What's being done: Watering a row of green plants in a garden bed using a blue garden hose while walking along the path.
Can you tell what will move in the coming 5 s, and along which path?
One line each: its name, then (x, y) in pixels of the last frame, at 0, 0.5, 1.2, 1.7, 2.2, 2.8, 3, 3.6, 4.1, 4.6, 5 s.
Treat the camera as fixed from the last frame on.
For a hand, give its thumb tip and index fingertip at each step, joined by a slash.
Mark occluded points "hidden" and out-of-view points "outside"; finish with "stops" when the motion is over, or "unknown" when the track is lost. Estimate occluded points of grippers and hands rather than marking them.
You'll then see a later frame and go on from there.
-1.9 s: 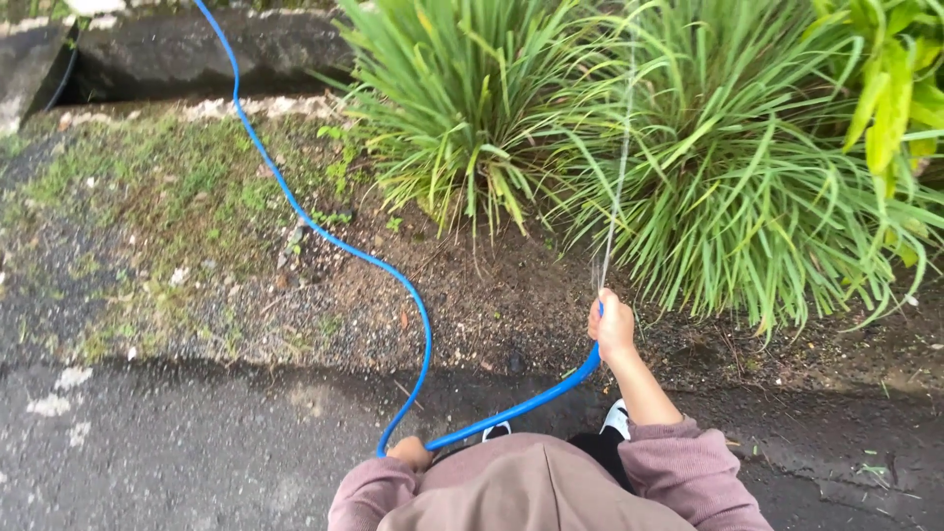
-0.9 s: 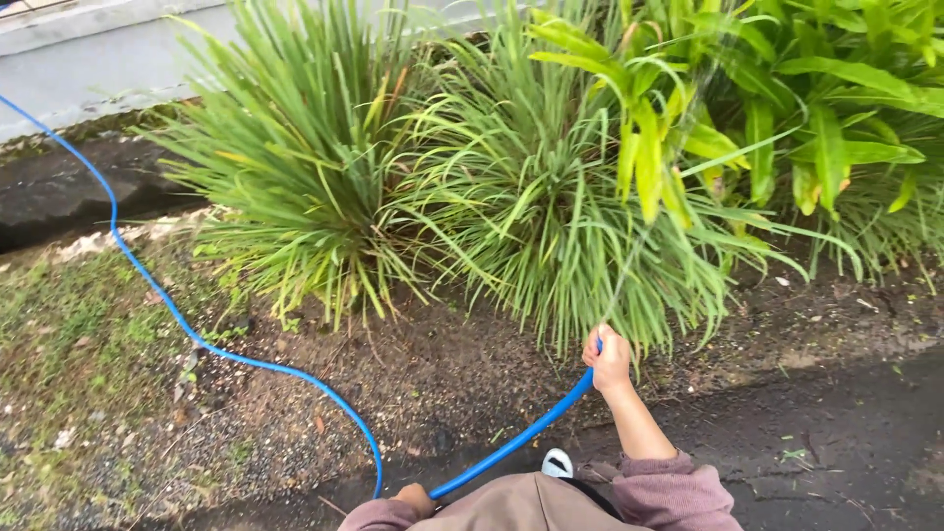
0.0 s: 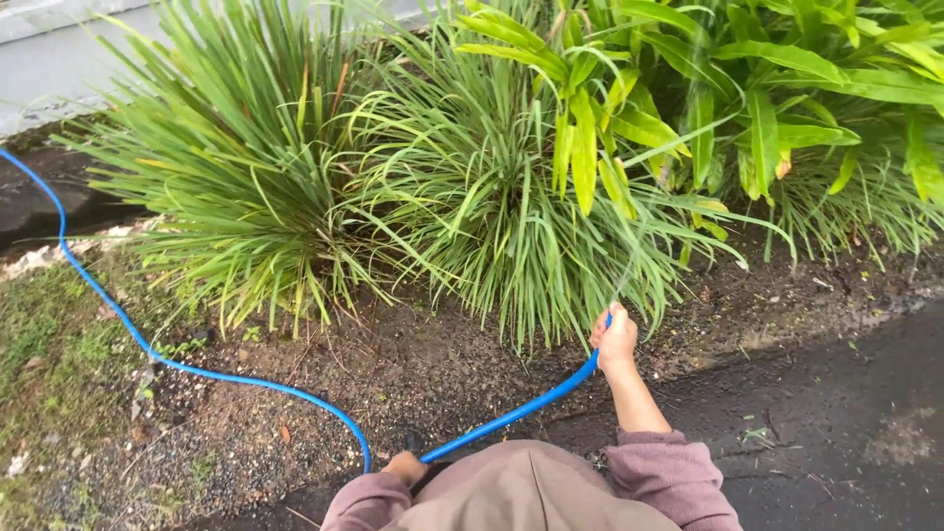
blue garden hose: (519, 413) (532, 420) (540, 440) (520, 451) (513, 472) (486, 495) (487, 500) (475, 530) outside outside outside
left hand: (441, 461)/(423, 467) (448, 459)/(423, 466) (446, 472)/(428, 476) (427, 486)/(413, 489) (416, 495)/(404, 499) (427, 497)/(413, 498) (431, 506)/(419, 507) outside outside outside outside
right hand: (616, 303)/(607, 328) (645, 316)/(635, 342) (645, 332)/(639, 362) (612, 344)/(607, 373) (589, 355)/(593, 385) (572, 381)/(576, 408) (554, 389)/(559, 417) (521, 406)/(536, 428) (500, 417)/(511, 452) (491, 469)/(509, 507) (464, 503)/outside

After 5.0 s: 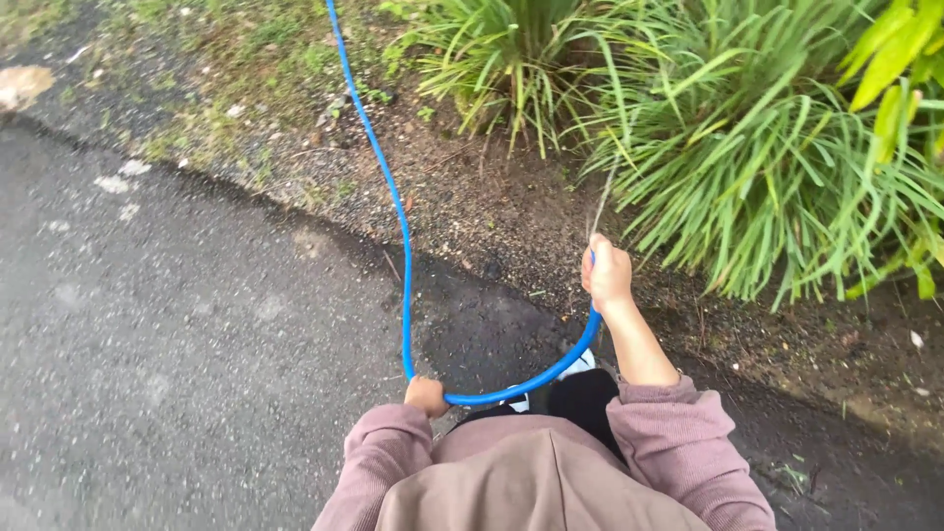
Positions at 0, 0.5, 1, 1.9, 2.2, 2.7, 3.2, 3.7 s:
blue garden hose: (531, 385) (536, 381) (545, 368) (567, 400) (577, 411) (604, 415) (599, 411) (579, 409)
left hand: (452, 405)/(442, 399) (455, 416)/(445, 411) (461, 411)/(447, 405) (485, 440)/(470, 432) (485, 453)/(470, 446) (500, 440)/(487, 440) (497, 437)/(486, 434) (485, 440)/(477, 439)
right hand: (592, 235)/(585, 270) (558, 212)/(559, 247) (539, 194)/(545, 230) (561, 224)/(565, 258) (579, 244)/(582, 277) (628, 269)/(637, 298) (614, 271)/(628, 301) (577, 273)/(587, 307)

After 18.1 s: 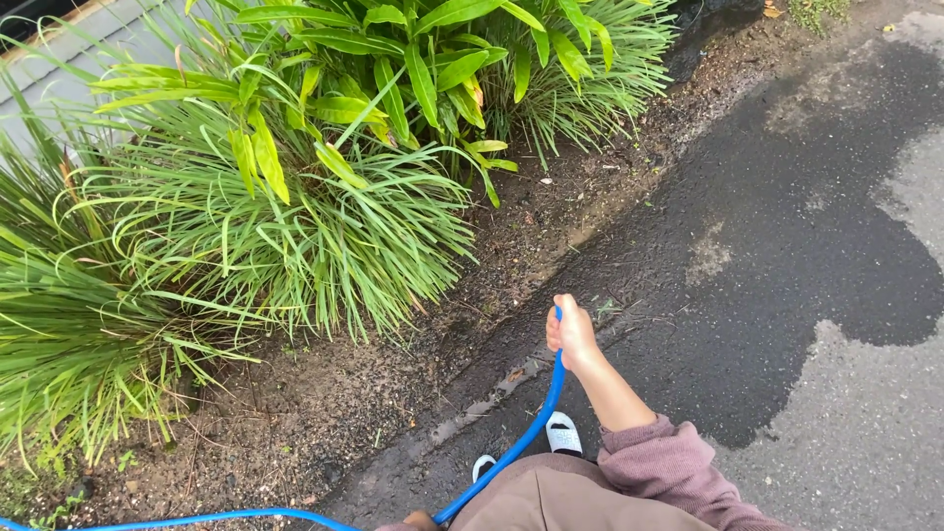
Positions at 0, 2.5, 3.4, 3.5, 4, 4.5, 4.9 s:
blue garden hose: (515, 450) (529, 425) (522, 407) (520, 406) (527, 404) (542, 403) (548, 405)
right hand: (554, 296)/(554, 324) (605, 271)/(604, 300) (588, 248)/(588, 277) (587, 243)/(587, 273) (600, 251)/(599, 280) (638, 266)/(632, 293) (653, 271)/(645, 299)

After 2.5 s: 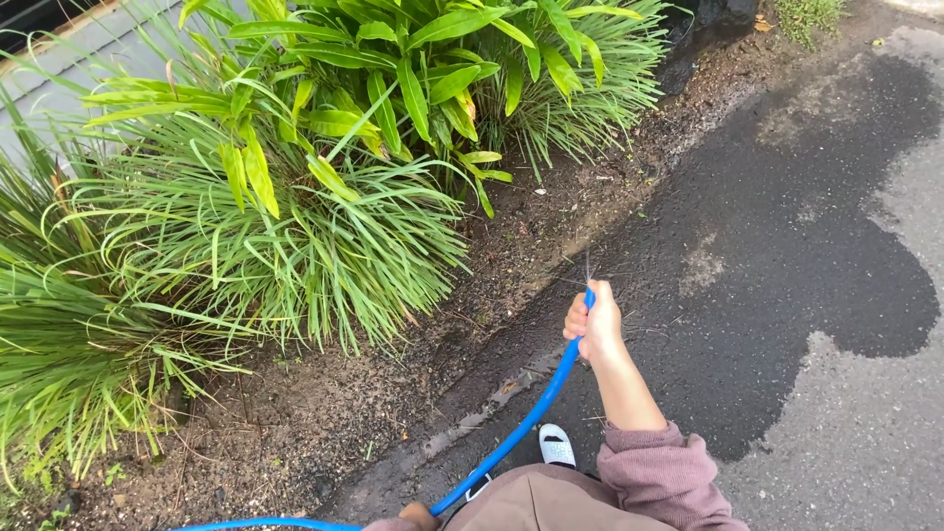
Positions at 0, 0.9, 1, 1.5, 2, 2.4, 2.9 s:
blue garden hose: (516, 435) (509, 417) (506, 416) (514, 415) (529, 413) (535, 415) (542, 416)
right hand: (590, 281)/(588, 311) (573, 258)/(572, 288) (572, 254)/(571, 284) (584, 261)/(582, 290) (621, 276)/(615, 303) (636, 282)/(628, 310) (657, 295)/(646, 319)

